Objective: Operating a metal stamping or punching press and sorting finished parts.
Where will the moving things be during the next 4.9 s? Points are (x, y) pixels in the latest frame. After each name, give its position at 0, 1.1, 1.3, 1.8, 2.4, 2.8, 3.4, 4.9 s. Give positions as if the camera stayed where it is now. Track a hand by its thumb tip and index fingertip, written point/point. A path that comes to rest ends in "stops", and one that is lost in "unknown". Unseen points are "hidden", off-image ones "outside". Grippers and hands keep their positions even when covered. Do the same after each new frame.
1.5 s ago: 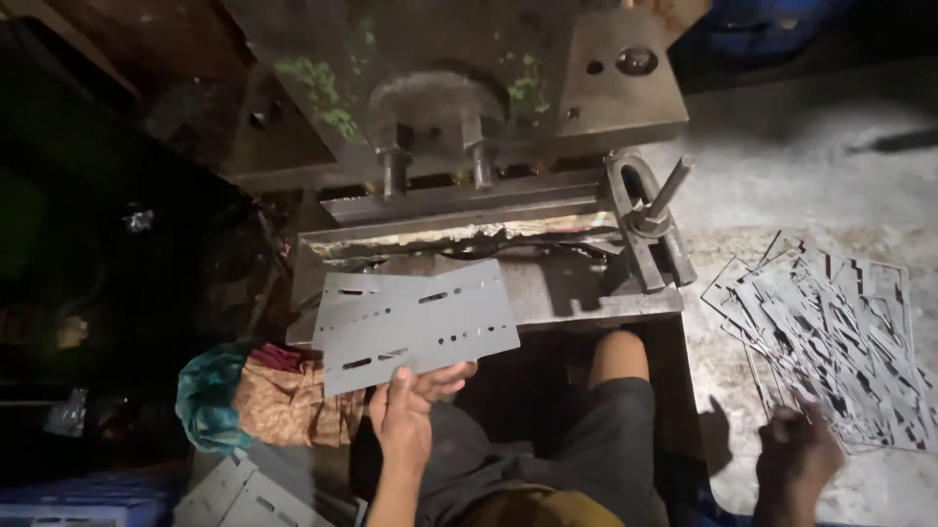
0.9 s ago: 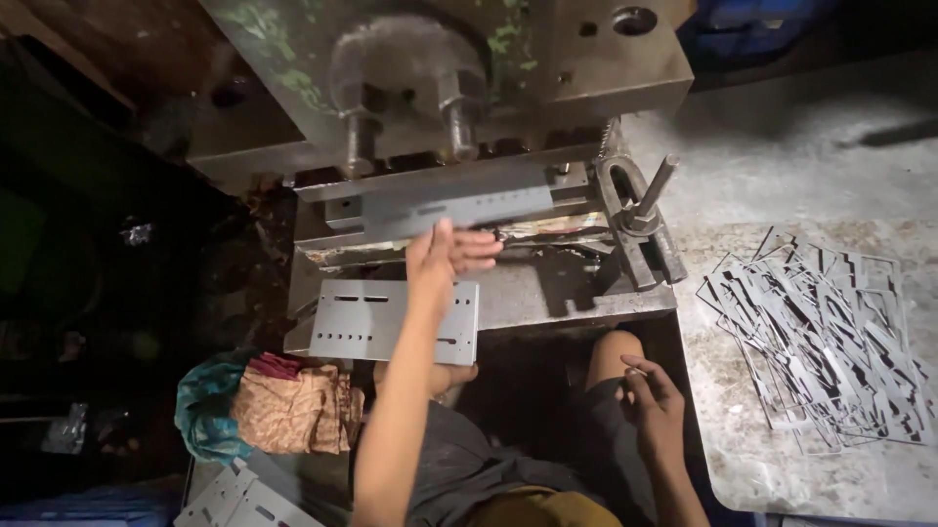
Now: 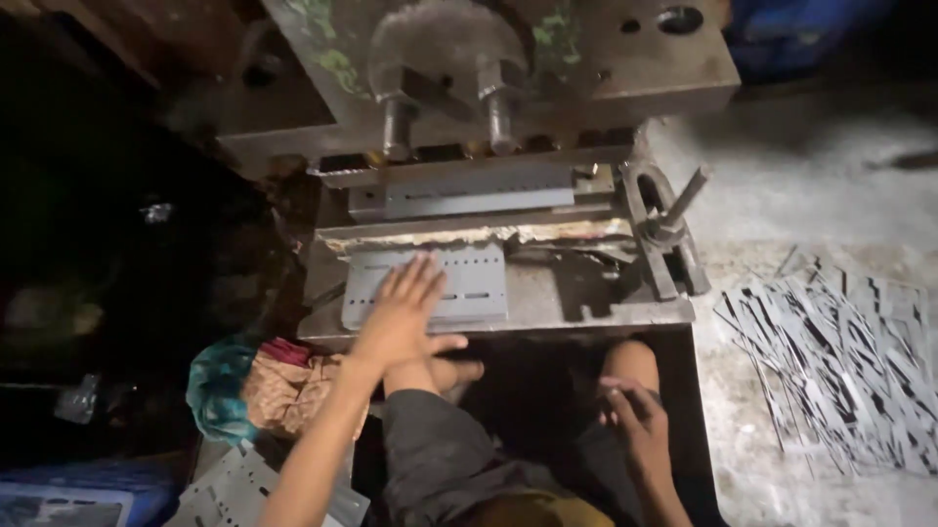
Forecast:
perforated grey metal plate: (478, 190) (478, 190) (494, 199) (559, 414) (550, 403) (551, 396) (545, 382) (452, 237)
perforated grey metal plate: (425, 285) (357, 312) (405, 270) (461, 241) (450, 270) (452, 243) (476, 182) (560, 369)
left hand: (457, 323)/(433, 267) (354, 346)/(364, 341) (391, 300)/(401, 289) (449, 278)/(467, 281) (436, 311)/(459, 314) (445, 279)/(460, 278) (533, 330)/(560, 329) (423, 275)/(443, 263)
right hand: (613, 390)/(604, 380) (529, 236)/(517, 242) (545, 218)/(540, 232) (635, 422)/(614, 433) (623, 410)/(605, 428) (626, 403)/(609, 420) (617, 377)/(595, 376) (625, 396)/(609, 430)

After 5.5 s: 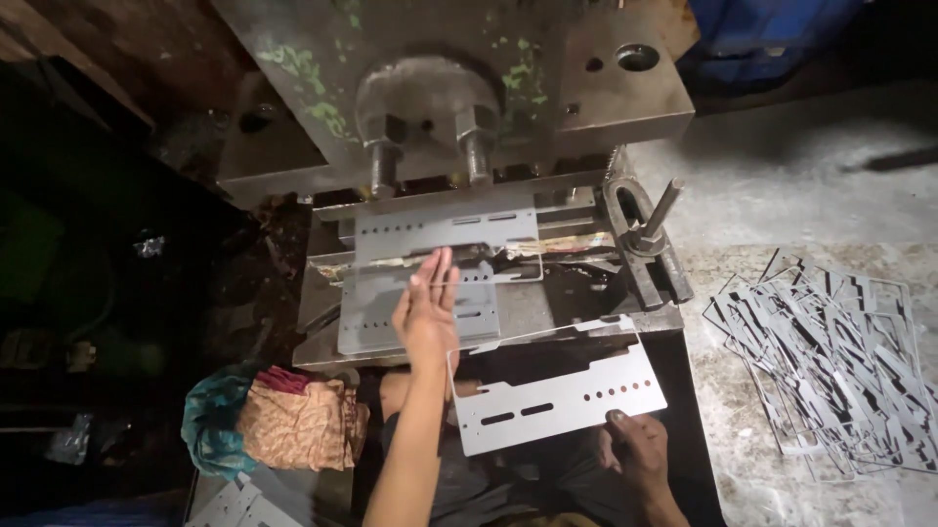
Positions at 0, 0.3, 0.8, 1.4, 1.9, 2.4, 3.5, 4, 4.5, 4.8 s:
perforated grey metal plate: (447, 246) (465, 208) (466, 218) (466, 218) (676, 376) hidden hidden hidden hidden hidden
perforated grey metal plate: (555, 385) (555, 395) (547, 418) (413, 373) (466, 215) (466, 215) hidden hidden hidden hidden
perforated grey metal plate: hidden hidden hidden hidden hidden (407, 324) (470, 214) stops
perforated grey metal plate: hidden hidden hidden hidden hidden hidden (425, 310) (410, 295) (419, 327) (384, 358)
left hand: (416, 276)/(438, 261) (446, 212)/(472, 231) (524, 338)/(552, 347) (384, 399)/(386, 361) (438, 227)/(460, 237) (414, 356)/(428, 316) (460, 332)/(452, 280) (367, 325)/(364, 307) (401, 384)/(409, 371) (366, 397)/(374, 379)
right hand: (621, 415)/(610, 451) (625, 418)/(614, 448) (620, 409)/(599, 414) (524, 251)/(512, 247) (749, 419)/(760, 423) (627, 396)/(617, 386) (784, 429)/(750, 421) (561, 390)/(544, 385) (561, 402)/(544, 401) (538, 347)/(526, 340)

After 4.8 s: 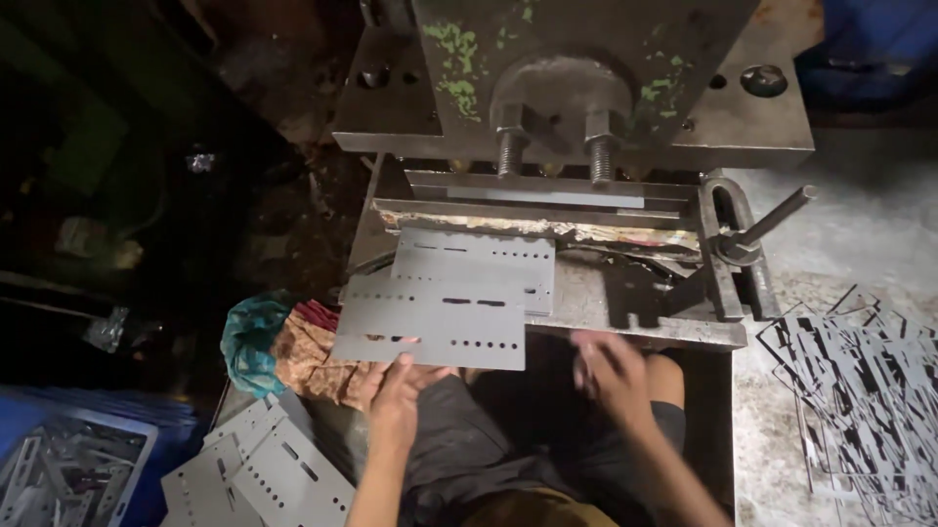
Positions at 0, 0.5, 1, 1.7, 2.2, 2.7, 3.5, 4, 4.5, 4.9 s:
perforated grey metal plate: (545, 196) (572, 321) (607, 394) (601, 391) (609, 409) (479, 344) (558, 190) (571, 187) (550, 189) (548, 192)
perforated grey metal plate: (431, 322) (535, 206) (540, 197) (548, 189) (546, 195) (546, 195) (594, 395) (583, 394) (582, 393) (575, 399)
left hand: (405, 356)/(414, 340) (488, 233)/(493, 225) (508, 213)/(527, 222) (522, 196)/(540, 213) (592, 353)/(620, 346) (444, 349)/(452, 312) (525, 190)/(538, 203) (578, 209)/(589, 202) (604, 202)/(613, 214) (560, 200)/(569, 210)
right hand: (587, 344)/(574, 334) (648, 348)/(624, 368) (666, 436)/(643, 446) (662, 433)/(643, 445) (673, 402)/(646, 403) (584, 233)/(570, 224) (652, 417)/(631, 431) (641, 421)/(619, 432) (637, 425)/(617, 434) (632, 429)/(612, 437)

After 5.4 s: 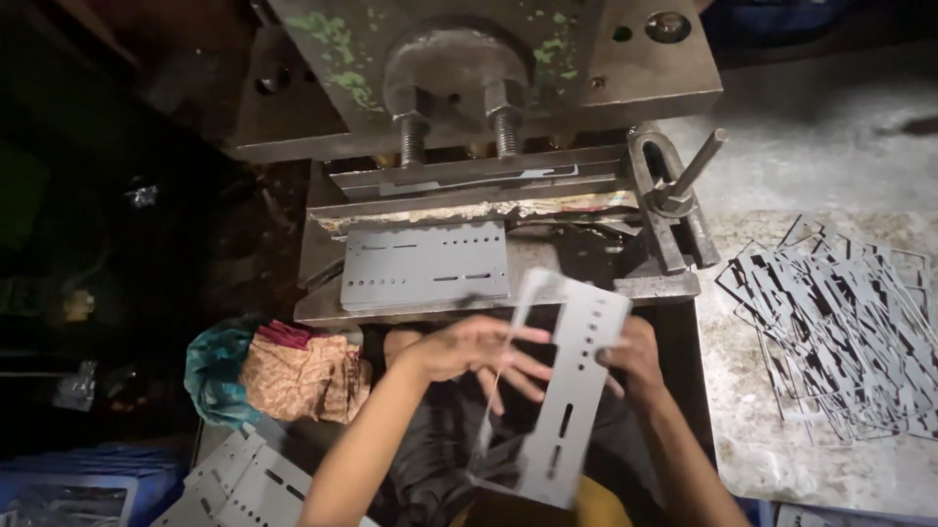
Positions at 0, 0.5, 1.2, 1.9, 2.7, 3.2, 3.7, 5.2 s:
perforated grey metal plate: (478, 180) (547, 198) hidden hidden hidden hidden hidden hidden
perforated grey metal plate: (551, 388) (430, 225) (483, 175) (483, 175) hidden hidden hidden hidden
perforated grey metal plate: hidden hidden (428, 273) (426, 265) (411, 266) (435, 200) (483, 159) (553, 387)
perforated grey metal plate: hidden hidden hidden hidden hidden (431, 271) (432, 262) (476, 168)
left hand: (514, 347)/(546, 335) (394, 266)/(410, 231) (458, 306)/(454, 239) (397, 291)/(411, 268) (399, 296)/(409, 279) (426, 234)/(430, 237) (469, 292)/(452, 238) (525, 268)/(540, 263)
right hand: (604, 348)/(588, 349) (583, 235)/(578, 258) (860, 399)/(822, 386) (563, 259)/(547, 252) (777, 373)/(750, 359) (599, 358)/(582, 354) (596, 374)/(576, 376) (624, 383)/(601, 398)

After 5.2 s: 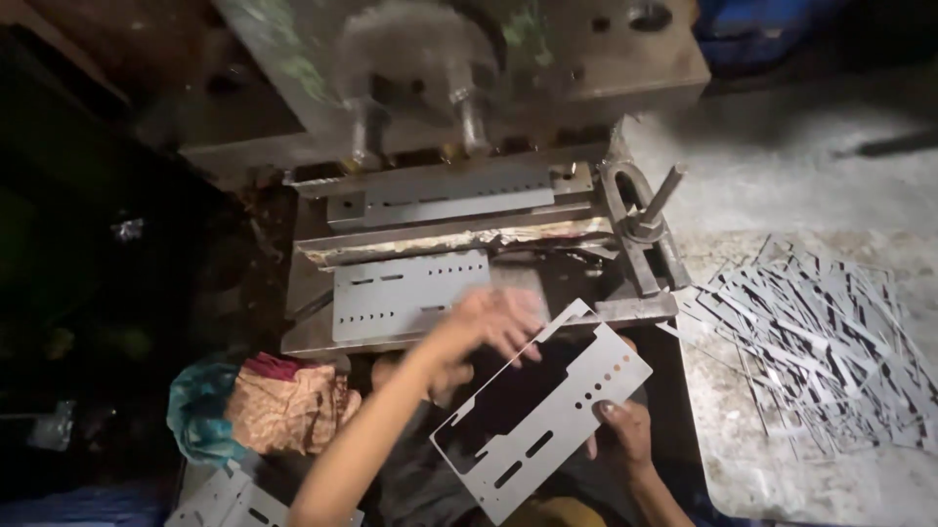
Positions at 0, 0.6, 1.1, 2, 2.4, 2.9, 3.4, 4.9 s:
perforated grey metal plate: (541, 411) (438, 355) (463, 204) (480, 214) (676, 360) hidden hidden hidden
perforated grey metal plate: (459, 195) (459, 195) (515, 388) (425, 319) (459, 204) (468, 213) (526, 235) hidden
perforated grey metal plate: (412, 296) (412, 296) (412, 296) (412, 296) (412, 296) (412, 296) (412, 317) (465, 213)
left hand: (508, 295)/(523, 290) (404, 372)/(408, 338) (442, 217)/(463, 225) (372, 351)/(379, 315) (433, 224)/(456, 237) (399, 355)/(402, 319) (410, 325)/(414, 291) (420, 355)/(435, 319)
right hand: (610, 405)/(588, 420) (509, 227)/(496, 226) (591, 387)/(582, 407) (530, 228)/(516, 237) (724, 409)/(736, 410) (614, 390)/(602, 381) (592, 302)/(572, 311) (608, 395)/(581, 402)

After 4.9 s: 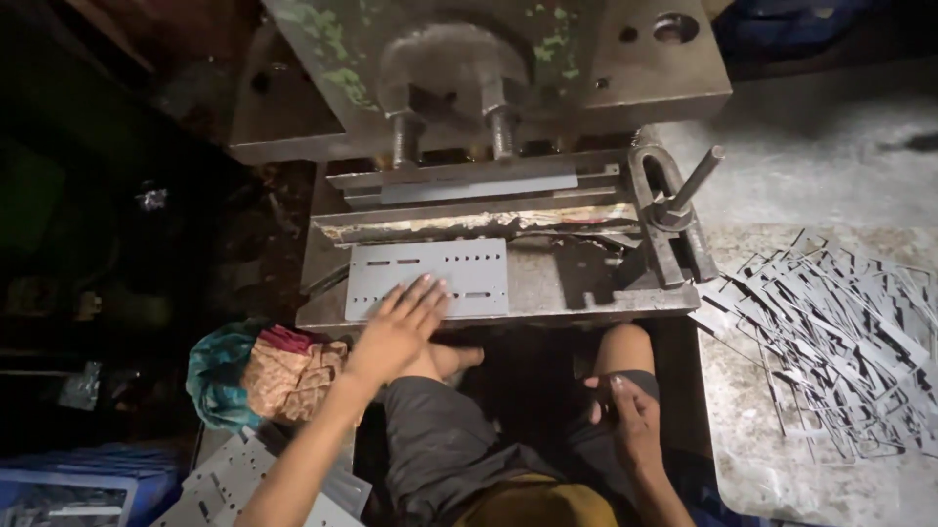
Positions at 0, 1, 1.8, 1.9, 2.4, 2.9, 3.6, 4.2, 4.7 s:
perforated grey metal plate: (479, 186) (484, 181) (577, 404) (567, 410) (418, 258) (479, 177) (510, 194) (779, 356) hidden
perforated grey metal plate: (428, 280) (415, 319) (473, 186) (473, 186) (492, 211) (555, 402) (416, 271) (463, 182) (487, 172)
left hand: (429, 329)/(445, 293) (381, 340)/(385, 327) (533, 353)/(567, 334) (512, 363)/(545, 335) (390, 299)/(389, 257) (522, 307)/(542, 308) (389, 300)/(385, 268) (421, 187)/(448, 195) (477, 215)/(489, 220)
right hand: (617, 377)/(589, 382) (530, 195)/(512, 212) (630, 353)/(605, 354) (603, 338)/(586, 346) (546, 220)/(529, 247) (630, 398)/(607, 408) (550, 204)/(544, 230) (853, 519)/outside outside/(912, 443)

